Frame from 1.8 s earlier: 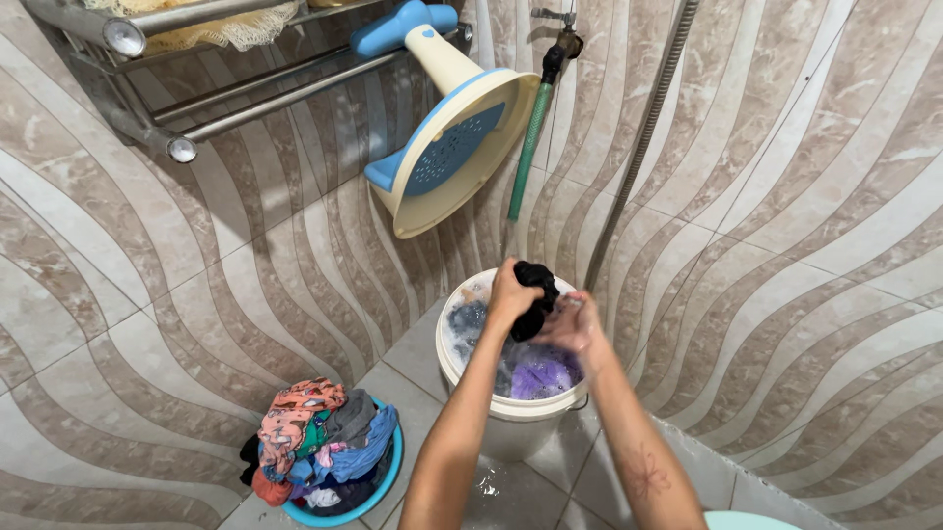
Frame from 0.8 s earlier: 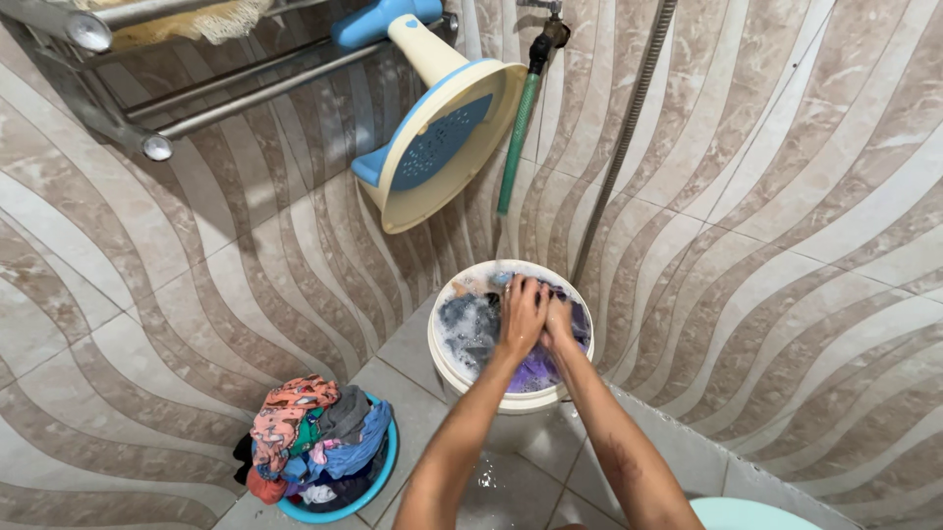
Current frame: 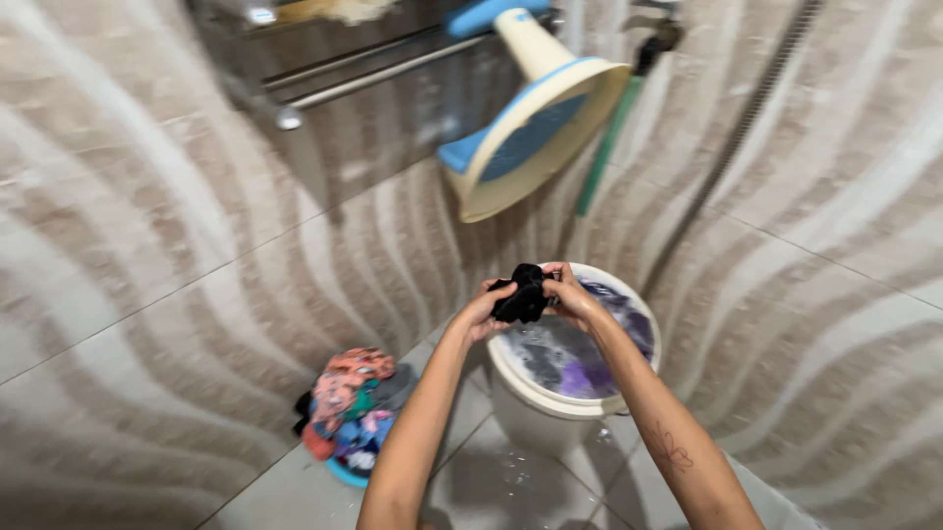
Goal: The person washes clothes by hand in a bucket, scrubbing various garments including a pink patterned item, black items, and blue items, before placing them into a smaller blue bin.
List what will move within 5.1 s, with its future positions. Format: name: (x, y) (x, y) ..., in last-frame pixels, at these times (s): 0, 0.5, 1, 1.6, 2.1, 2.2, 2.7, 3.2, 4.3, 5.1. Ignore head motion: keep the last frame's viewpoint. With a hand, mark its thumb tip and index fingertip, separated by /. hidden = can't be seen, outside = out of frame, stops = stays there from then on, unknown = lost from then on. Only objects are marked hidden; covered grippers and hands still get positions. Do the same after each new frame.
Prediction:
black garment: (523, 294) (348, 338) (330, 367) (339, 378) stops
blue-gray garment: (519, 309) (519, 309) (519, 309) (531, 308) (528, 305) (536, 305) (541, 318) (557, 291) (568, 314) (565, 365)
left hand: (512, 288)/(505, 280) (338, 339)/(306, 341) (336, 374)/(310, 361) (530, 334)/(525, 315) (551, 316)/(547, 310) (559, 313)/(547, 299) (556, 286)/(539, 278) (572, 213)/(580, 210) (535, 296)/(546, 290) (564, 370)/(554, 353)
right hand: (544, 288)/(544, 271) (373, 322)/(381, 308) (346, 378)/(347, 346) (540, 303)/(544, 283) (590, 255)/(589, 267) (602, 202)/(598, 222) (573, 302)/(569, 293) (560, 310)/(559, 305) (619, 286)/(625, 278) (569, 376)/(558, 346)

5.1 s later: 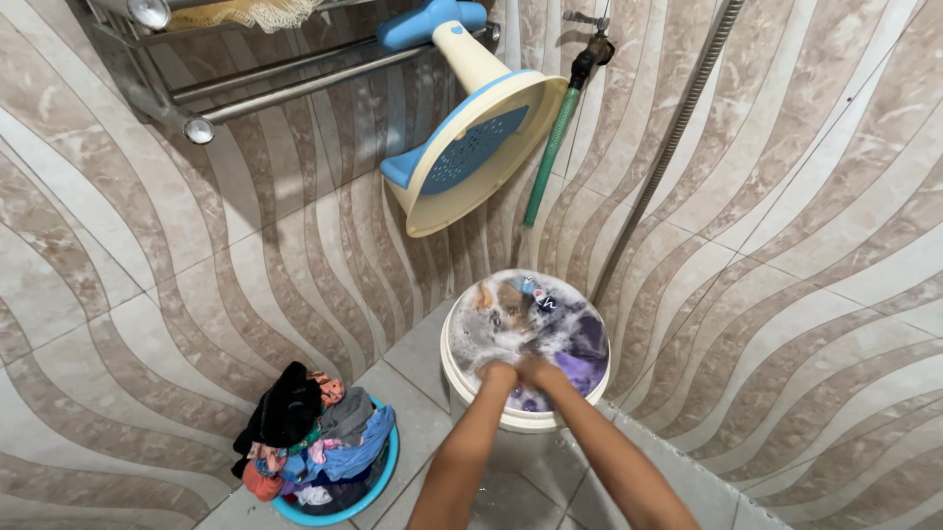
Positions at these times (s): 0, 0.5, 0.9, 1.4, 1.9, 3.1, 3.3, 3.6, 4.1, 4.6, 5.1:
blue-gray garment: (517, 375) (508, 314) (521, 259) (501, 340) (508, 325) (499, 347) (506, 351) (529, 276) (511, 310) (500, 338) (541, 267)
left hand: (514, 382)/(504, 366) (484, 279)/(482, 280) (491, 234)/(495, 203) (501, 365)/(493, 363) (501, 288)/(495, 279) (496, 359)/(494, 344) (508, 319)/(498, 315) (485, 295)/(518, 310) (514, 295)/(524, 301) (511, 352)/(498, 324) (520, 313)/(517, 287)
right hand: (519, 388)/(508, 358) (554, 293)/(538, 280) (577, 229)/(569, 191) (506, 374)/(497, 348) (516, 300)/(515, 297) (510, 355)/(511, 330) (513, 336)/(512, 323) (543, 256)/(539, 249) (504, 291)/(511, 298) (513, 359)/(513, 346) (569, 233)/(562, 237)

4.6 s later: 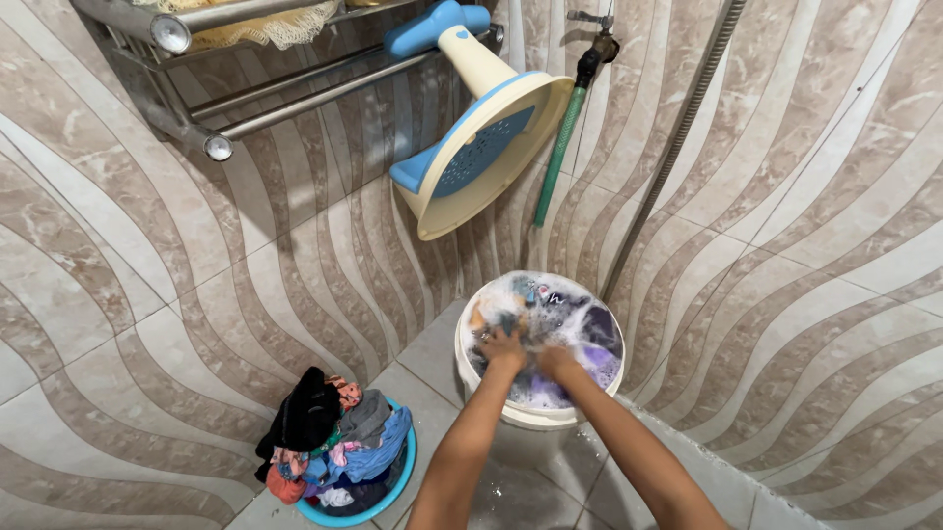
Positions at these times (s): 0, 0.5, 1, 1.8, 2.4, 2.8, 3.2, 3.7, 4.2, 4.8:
blue-gray garment: (517, 337) (557, 266) (547, 311) (555, 312) (413, 341) (276, 398) (278, 398) stops
left hand: (529, 351)/(515, 323) (537, 313)/(533, 286) (533, 294)/(535, 291) (561, 305)/(551, 301) (395, 331)/(377, 330) (266, 415)/(240, 419) (288, 418)/(252, 409) (410, 348)/(405, 328) (521, 338)/(513, 320) (527, 289)/(539, 290)
right hand: (531, 358)/(530, 346) (584, 232)/(577, 236) (568, 288)/(550, 287) (569, 285)/(556, 288) (420, 315)/(412, 308) (281, 389)/(281, 355) (284, 425)/(274, 399) (442, 318)/(433, 310) (530, 343)/(533, 339) (516, 273)/(517, 272)

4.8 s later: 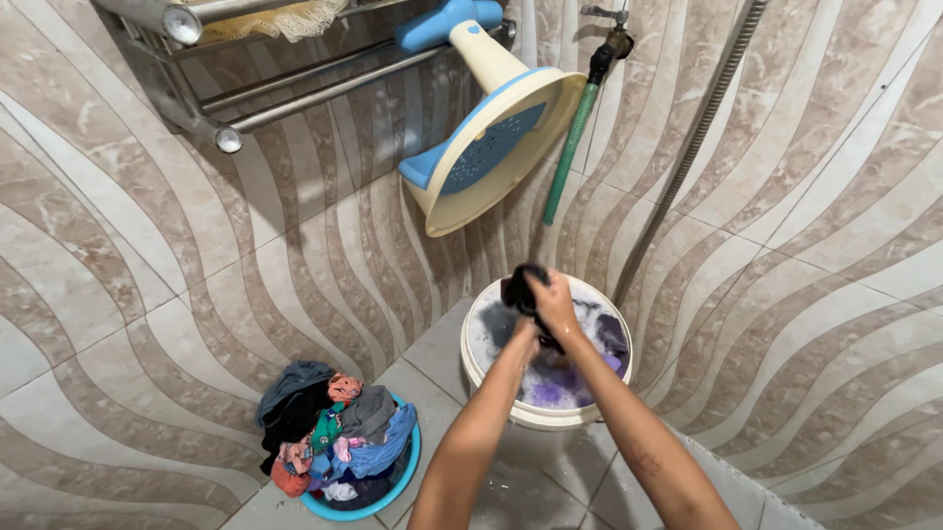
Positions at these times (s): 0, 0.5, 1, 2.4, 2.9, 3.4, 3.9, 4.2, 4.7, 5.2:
black garment: (526, 291) (553, 321) (544, 330) (553, 334) (534, 344) (551, 338) (530, 311) (542, 320) (533, 348) (508, 331)
left hand: (540, 292)/(551, 293) (541, 352)/(525, 322) (540, 304)/(532, 294) (527, 302)/(525, 304) (530, 310)/(522, 289) (520, 320)/(529, 320) (525, 281)/(549, 285) (532, 318)/(521, 307) (500, 304)/(518, 302) (508, 295)/(526, 300)
right hand: (529, 276)/(530, 275) (555, 354)/(563, 340) (560, 305)/(563, 302) (587, 326)/(561, 315) (544, 333)/(538, 308) (548, 310)/(549, 302) (525, 298)/(528, 297) (540, 302)/(552, 303) (535, 343)/(543, 343) (510, 318)/(508, 324)

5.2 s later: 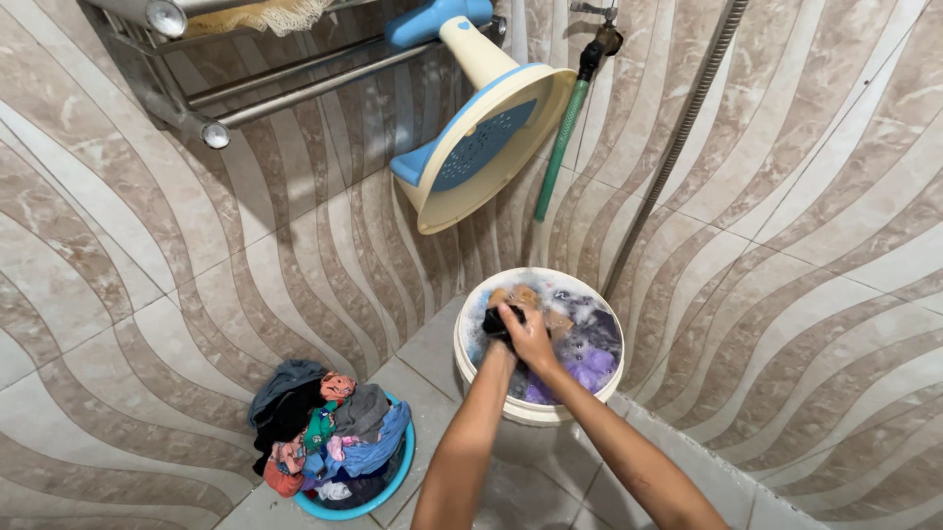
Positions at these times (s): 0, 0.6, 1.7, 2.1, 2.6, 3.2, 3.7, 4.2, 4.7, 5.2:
black garment: (502, 321) hidden (520, 318) (531, 317) (537, 300) (530, 310) (568, 311) (540, 303) (349, 336) (275, 386)
left hand: (502, 285)/(520, 290) (517, 334)/(507, 312) (535, 340)/(522, 312) (533, 346)/(516, 302) (524, 294)/(523, 272) (513, 289)/(536, 300) (570, 312)/(573, 300) (543, 311)/(534, 301) (309, 335)/(314, 332) (290, 414)/(256, 404)
right hand: (504, 308)/(502, 314) (524, 350)/(531, 347) (537, 344)/(534, 329) (535, 300)/(537, 297) (569, 298)/(569, 318) (526, 295)/(529, 297) (574, 283)/(554, 284) (539, 280)/(529, 282) (348, 308)/(357, 299) (279, 413)/(266, 390)

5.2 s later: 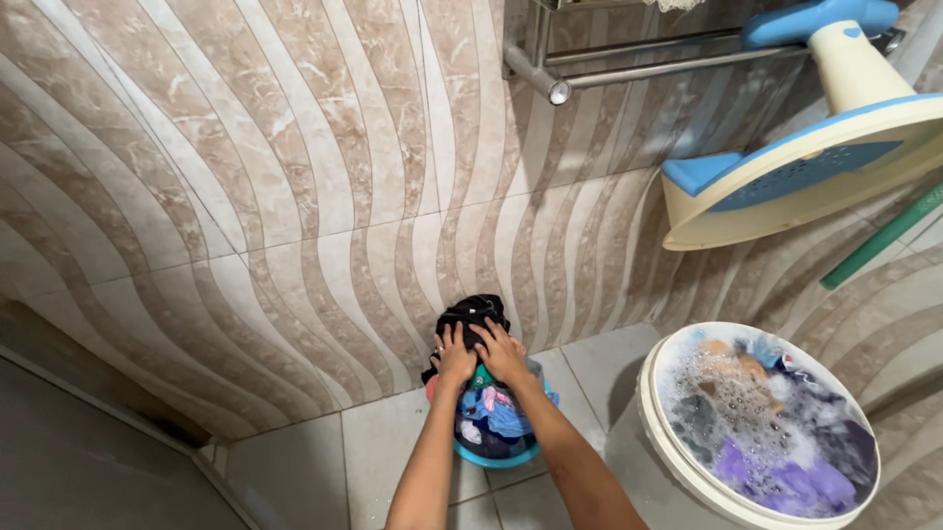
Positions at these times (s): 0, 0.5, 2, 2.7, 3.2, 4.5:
tan garment: (735, 371) (735, 371) (760, 389) (742, 421) (780, 405) (731, 435)
left hand: (476, 349)/(454, 326) (623, 376)/(632, 357) (772, 403)/(752, 373) (752, 414)/(751, 407) (780, 379)/(765, 380) (707, 421)/(718, 415)
right hand: (472, 344)/(469, 319) (672, 332)/(676, 322) (784, 383)/(794, 366) (761, 430)/(738, 420) (852, 386)/(841, 359) (770, 444)/(753, 430)

